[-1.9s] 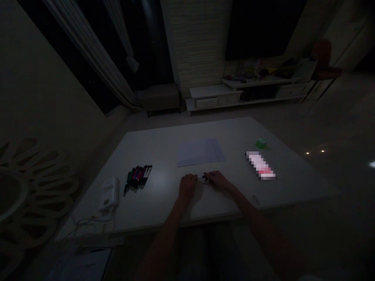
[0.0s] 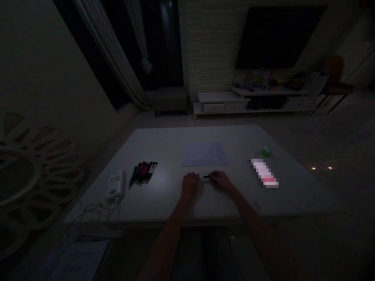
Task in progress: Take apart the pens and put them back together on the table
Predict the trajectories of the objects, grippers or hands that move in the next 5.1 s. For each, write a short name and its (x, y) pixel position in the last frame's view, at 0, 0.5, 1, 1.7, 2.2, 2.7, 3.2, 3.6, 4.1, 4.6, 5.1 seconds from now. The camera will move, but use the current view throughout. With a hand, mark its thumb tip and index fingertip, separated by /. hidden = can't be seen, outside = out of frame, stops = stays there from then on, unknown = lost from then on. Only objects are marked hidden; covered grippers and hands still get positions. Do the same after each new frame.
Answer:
black pen grip section: hidden hidden hidden hidden hidden (208, 177) (217, 170) (211, 171) stops
right hand: (209, 175)/(210, 178) (208, 175)/(210, 178) (208, 174)/(208, 178) (208, 176)/(209, 175) (208, 177)/(209, 176) (209, 176)/(210, 175) (217, 170)/(219, 168) (216, 169)/(215, 168) (210, 179)/(209, 178) (213, 174)/(213, 174) (207, 180)/(207, 180)

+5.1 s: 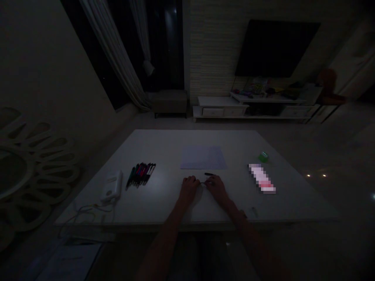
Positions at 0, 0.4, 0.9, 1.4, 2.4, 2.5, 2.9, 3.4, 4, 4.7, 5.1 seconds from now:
thin pen ink refill: (203, 183) (209, 181) (210, 181) (210, 181) (209, 182) (211, 181) (207, 182) (204, 183) (204, 183) (203, 182) (203, 178)
left hand: (198, 185)/(199, 185) (198, 184)/(198, 185) (200, 187)/(202, 185) (164, 190)/(166, 182) (195, 183)/(197, 182) (194, 182)/(196, 180) (195, 182)/(197, 179) (196, 185)/(200, 184) (198, 187)/(201, 183) (198, 187)/(201, 184) (194, 184)/(197, 182)
right hand: (206, 183)/(205, 183) (217, 182)/(217, 182) (234, 192)/(232, 186) (235, 194)/(235, 183) (215, 181)/(215, 182) (217, 182)/(216, 183) (213, 182)/(212, 183) (208, 182)/(207, 182) (207, 181)/(205, 179) (203, 181)/(202, 178) (210, 180)/(210, 177)

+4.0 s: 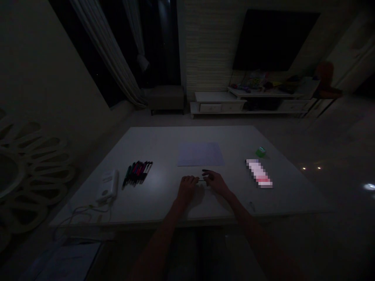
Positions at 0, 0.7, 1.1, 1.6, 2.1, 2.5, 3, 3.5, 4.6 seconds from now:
black pen grip section: (207, 170) (207, 170) (207, 170) (207, 170) (207, 170) (208, 171) (211, 177) (203, 179) hidden
right hand: (204, 178)/(202, 176) (201, 178)/(200, 175) (208, 176)/(208, 174) (209, 175)/(207, 175) (201, 179)/(199, 177) (211, 171)/(210, 170) (215, 178)/(213, 177) (204, 179)/(203, 179) (204, 176)/(207, 185)

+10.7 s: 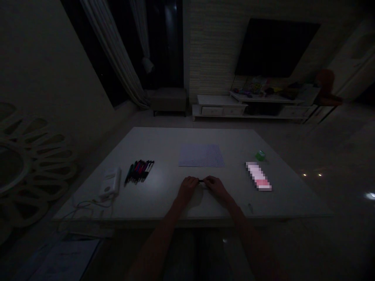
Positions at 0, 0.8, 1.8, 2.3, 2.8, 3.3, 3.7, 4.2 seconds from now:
white and black pen: (200, 180) (201, 180) (199, 179) (223, 162) (219, 156) (217, 147) (210, 143) (211, 151)
left hand: (197, 184)/(199, 183) (197, 184)/(199, 182) (195, 183)/(198, 180) (193, 180)/(196, 175) (193, 183)/(197, 179) (196, 173)/(201, 167) stops
right hand: (204, 180)/(204, 184) (205, 179)/(205, 186) (200, 183)/(198, 176) (230, 153)/(225, 166) (230, 150)/(225, 159) (227, 142)/(222, 150) (211, 139)/(209, 145) (206, 151)/(205, 155)

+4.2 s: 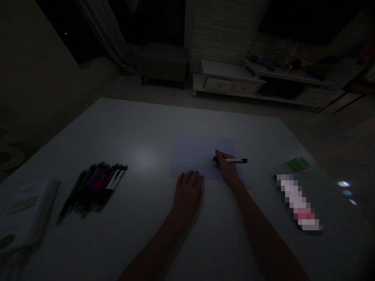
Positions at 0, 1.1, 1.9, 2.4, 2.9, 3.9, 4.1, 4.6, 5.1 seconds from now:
white and black pen: (231, 160) (230, 151) (257, 153) (264, 155) stops
white and black pen: hidden hidden hidden hidden (104, 187) (207, 194) (202, 204) (207, 209) (206, 211)
left hand: (199, 187)/(205, 178) (199, 186)/(204, 178) (197, 186)/(203, 178) (107, 213)/(106, 205) (101, 200)/(101, 198) (213, 224)/(211, 214) (198, 219)/(199, 202) (198, 220)/(202, 214) (199, 219)/(202, 214)
right hand: (217, 154)/(214, 159) (222, 152)/(231, 141) (253, 161)/(258, 153) (251, 186)/(252, 174) (256, 205)/(254, 194) (215, 230)/(215, 231) (219, 225)/(215, 223) (214, 221)/(210, 223) (216, 223)/(213, 228)

